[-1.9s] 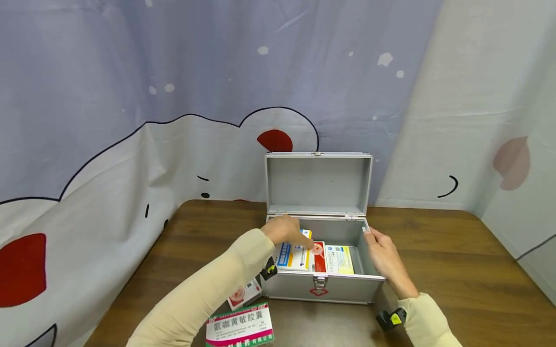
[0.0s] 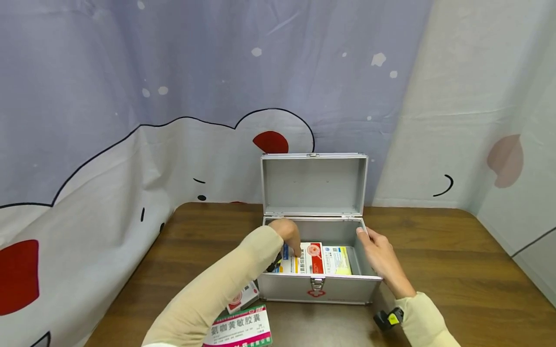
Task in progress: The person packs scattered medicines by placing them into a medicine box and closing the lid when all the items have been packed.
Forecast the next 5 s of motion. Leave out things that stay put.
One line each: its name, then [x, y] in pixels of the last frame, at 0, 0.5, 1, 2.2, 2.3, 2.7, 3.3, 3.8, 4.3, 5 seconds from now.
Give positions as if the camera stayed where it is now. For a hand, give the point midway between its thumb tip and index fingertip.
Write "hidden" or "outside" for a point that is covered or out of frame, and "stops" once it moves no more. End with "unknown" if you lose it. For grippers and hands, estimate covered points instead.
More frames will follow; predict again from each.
red and white medicine carton: [243, 295] [243, 295] [243, 295] [234, 282] [232, 280] [225, 270] [247, 246] [285, 248] [298, 243] [307, 253]
left hand: [294, 249] [301, 248] [289, 249] [243, 263] [242, 263] [233, 254] [254, 230] [293, 231] [308, 232] [316, 247]

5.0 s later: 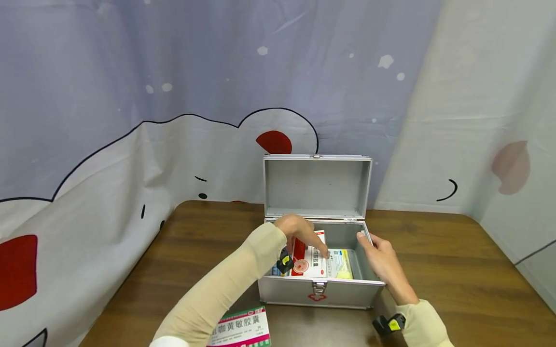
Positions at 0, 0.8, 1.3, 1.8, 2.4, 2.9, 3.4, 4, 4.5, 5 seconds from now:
green, pink and white medicine carton: [237, 330] [237, 330] [237, 330] [237, 330] [237, 330] [237, 330] [237, 330] [236, 333] [243, 330] [265, 292]

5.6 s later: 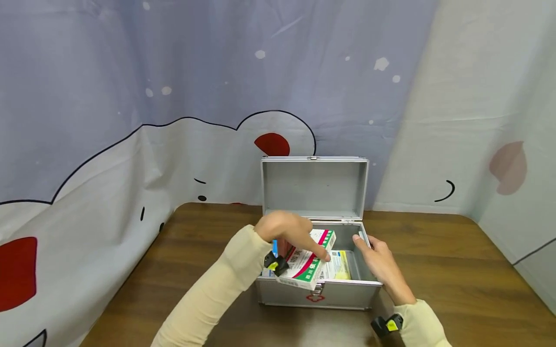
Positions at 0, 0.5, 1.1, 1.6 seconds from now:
green, pink and white medicine carton: [307, 258] [333, 256] [344, 258] [344, 264]
left hand: [316, 253] [343, 242] [349, 247] [338, 243]

